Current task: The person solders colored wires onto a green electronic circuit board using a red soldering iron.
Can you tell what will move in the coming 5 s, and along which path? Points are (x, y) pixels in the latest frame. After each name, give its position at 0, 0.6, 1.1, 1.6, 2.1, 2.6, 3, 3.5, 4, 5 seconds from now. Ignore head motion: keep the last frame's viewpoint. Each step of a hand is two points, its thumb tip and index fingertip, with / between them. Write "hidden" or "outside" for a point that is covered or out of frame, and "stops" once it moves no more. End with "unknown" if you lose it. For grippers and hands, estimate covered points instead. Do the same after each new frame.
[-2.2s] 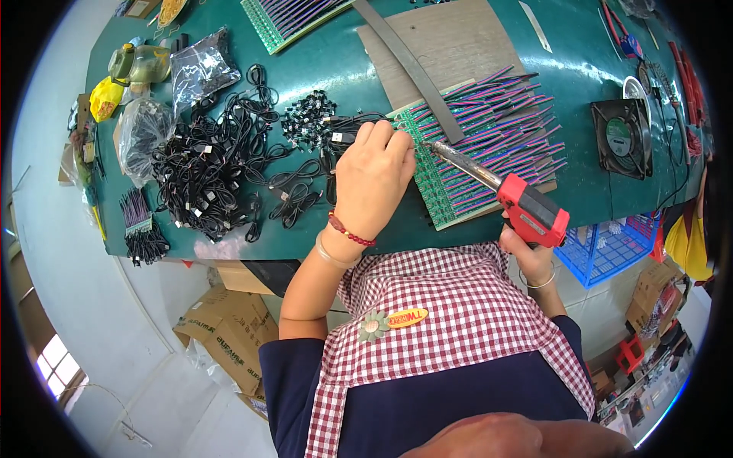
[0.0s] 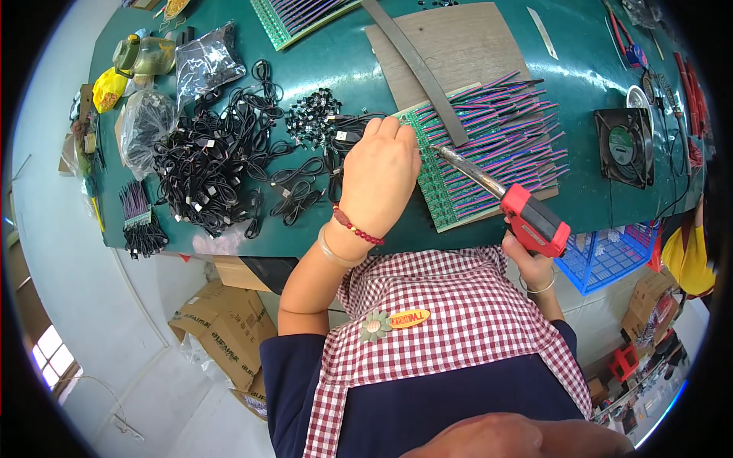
red soldering gun: (529, 218) (527, 220) (528, 221) (525, 222) (539, 220) (636, 231) (668, 186) (688, 220) (674, 204) (487, 162)
black USB cable: (395, 144) (396, 147) (396, 149) (395, 149) (395, 149) (389, 157) (384, 163) (378, 171) stops
black USB cable: (333, 174) (333, 174) (333, 174) (333, 174) (333, 174) (333, 174) (333, 174) (333, 174) (331, 177) (367, 215)
left hand: (411, 148)/(406, 148) (411, 151)/(407, 151) (413, 156)/(409, 152) (413, 157)/(408, 152) (409, 153)/(407, 151) (408, 154)/(406, 153) (397, 160)/(399, 154) (300, 185)/(288, 179) (322, 155)/(310, 144) (368, 209)/(363, 184)
right hand: (504, 242)/(508, 228) (503, 244)/(507, 235) (504, 244)/(507, 228) (503, 247)/(506, 227) (512, 242)/(517, 217) (609, 235)/(615, 209) (658, 191)/(660, 185) (670, 215)/(672, 191) (648, 210)/(648, 174) (441, 208)/(447, 197)

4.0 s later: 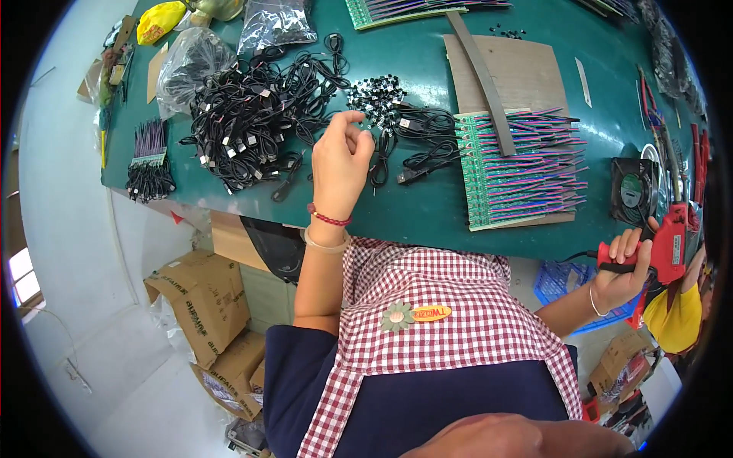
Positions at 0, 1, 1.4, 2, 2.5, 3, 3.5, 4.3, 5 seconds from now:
red soldering gun: (671, 240) (532, 172) (561, 171) (536, 185) (537, 176) (544, 178) (541, 175) (560, 188) (541, 243)
black USB cable: (380, 158) (421, 194) (461, 214) (460, 217) (461, 220) (465, 222) (460, 217) (450, 162) (454, 157)
left hand: (374, 136)/(365, 123) (419, 192)/(420, 167) (475, 208)/(479, 200) (479, 210)/(478, 227) (478, 215)/(476, 213) (476, 209)/(480, 206) (477, 209)/(477, 205) (457, 174)/(460, 168) (455, 163)/(457, 160)
right hand: (649, 243)/(652, 214) (487, 204)/(493, 195) (513, 197)/(518, 176) (495, 219)/(501, 196) (496, 214)/(500, 201) (498, 217)/(514, 179) (495, 218)/(510, 180) (521, 215)/(526, 198) (518, 262)/(523, 251)

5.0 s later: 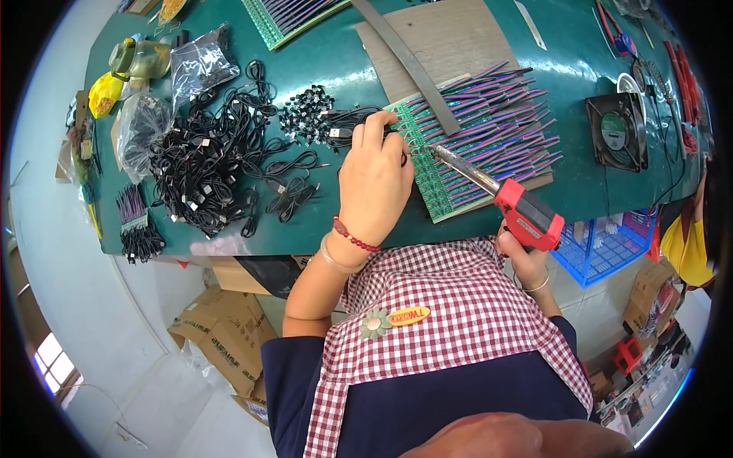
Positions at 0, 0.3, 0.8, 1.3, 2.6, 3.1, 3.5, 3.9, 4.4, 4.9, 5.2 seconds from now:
red soldering gun: (522, 211) (521, 213) (521, 213) (528, 213) (538, 212) (568, 182) (565, 181) (529, 157) (505, 177) (512, 161) (495, 179)
black USB cable: (399, 149) (397, 149) (397, 148) (396, 149) (393, 143) (385, 156) stops
black USB cable: (292, 199) (292, 199) (292, 199) (292, 199) (292, 199) (301, 193) (324, 173) (408, 209) (429, 222) (400, 209) (414, 213)
left hand: (401, 155)/(400, 152) (401, 156)/(400, 153) (401, 155)/(399, 153) (400, 155)/(399, 152) (401, 153)/(400, 147) (308, 202)/(296, 184) (317, 173)/(324, 160) (402, 196)/(417, 197) (444, 221)/(447, 215) (425, 194)/(426, 216) (435, 202)/(437, 226)
right hand: (501, 236)/(504, 223) (498, 240)/(501, 225) (499, 238)/(503, 217) (505, 237)/(508, 214) (506, 237)/(509, 215) (540, 200)/(536, 176) (532, 207)/(529, 176) (479, 197)/(485, 159) (462, 204)/(466, 189) (468, 198)/(470, 179) (454, 210)/(461, 180)

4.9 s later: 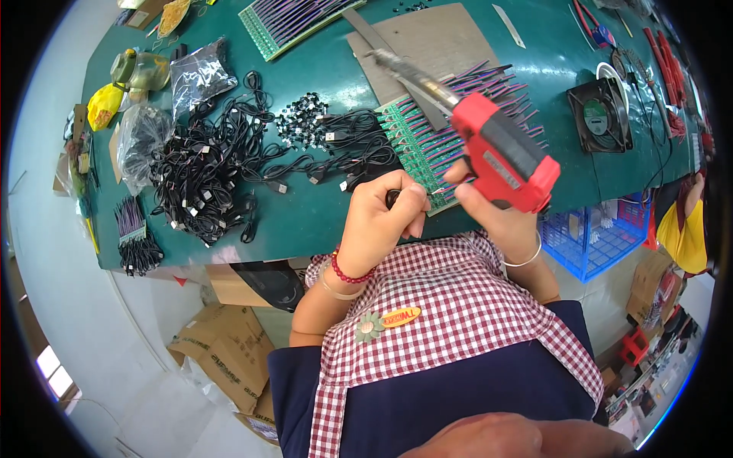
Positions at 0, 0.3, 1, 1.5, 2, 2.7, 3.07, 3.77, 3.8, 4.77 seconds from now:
red soldering gun: (499, 147) (485, 167) (496, 153) (506, 123) (499, 139) (498, 126) (540, 171) (516, 211) (516, 211) (524, 212)
black USB cable: (396, 199) (410, 203) (421, 207) (419, 205) (427, 202) (416, 194) (396, 148) stops
left hand: (419, 185)/(421, 207) (430, 193)/(433, 216) (442, 196)/(443, 202) (439, 194)/(435, 193) (433, 192)/(433, 189) (427, 186)/(424, 182) (404, 164)/(403, 161) (399, 159)/(396, 158) (399, 159)/(396, 158) unknown
right hand: (461, 186)/(462, 167) (448, 200)/(453, 170) (457, 198)/(458, 163) (466, 168)/(470, 132) (458, 187)/(463, 154) (461, 167)/(466, 142) (518, 197)/(510, 174) (495, 239)/(497, 224) (494, 240)/(496, 225) (500, 238)/(502, 222)

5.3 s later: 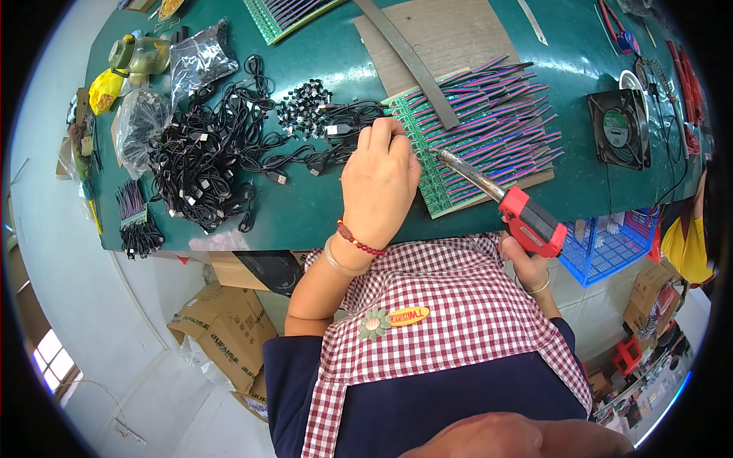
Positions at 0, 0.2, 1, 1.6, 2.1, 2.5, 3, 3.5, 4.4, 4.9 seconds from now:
red soldering gun: (528, 218) (528, 219) (529, 223) (545, 203) (556, 197) (516, 163) (501, 139) (510, 160) (505, 149) (535, 178)
black USB cable: (399, 151) (398, 151) (383, 164) (370, 175) (370, 175) (370, 175) (370, 175) (370, 175) (370, 175) hidden
black USB cable: (325, 160) (325, 160) (325, 160) (320, 164) (316, 167) (419, 204) (435, 216) (424, 212) (425, 207) (395, 154)

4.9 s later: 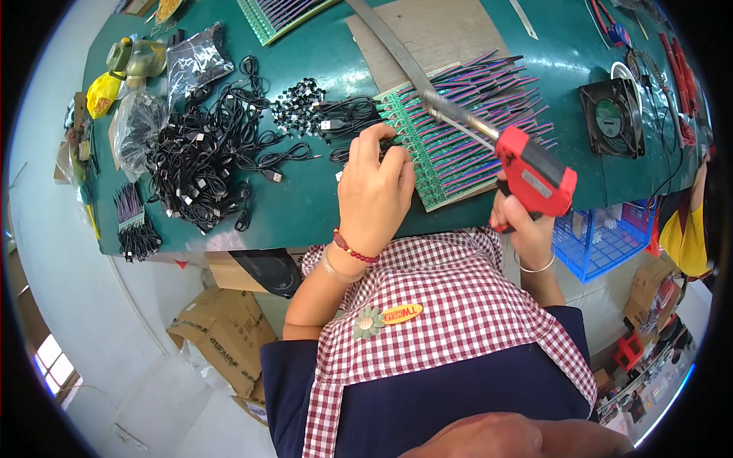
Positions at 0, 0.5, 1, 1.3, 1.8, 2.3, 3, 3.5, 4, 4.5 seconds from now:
red soldering gun: (530, 169) (525, 213) (529, 216) (522, 217) (527, 218) (528, 220) (530, 224) (544, 212) (546, 210) (555, 202)
black USB cable: (389, 149) (395, 151) (396, 153) (396, 153) (396, 154) (397, 154) (396, 154) (392, 156) (384, 167) (374, 178)
right hand: (502, 200)/(500, 181) (506, 236)/(504, 226) (502, 243)/(505, 225) (502, 241)/(502, 223) (504, 242)/(505, 220) (501, 246)/(503, 228) (503, 247)/(505, 234) (515, 233)/(512, 206) (519, 232)/(515, 210) (525, 224)/(520, 196)

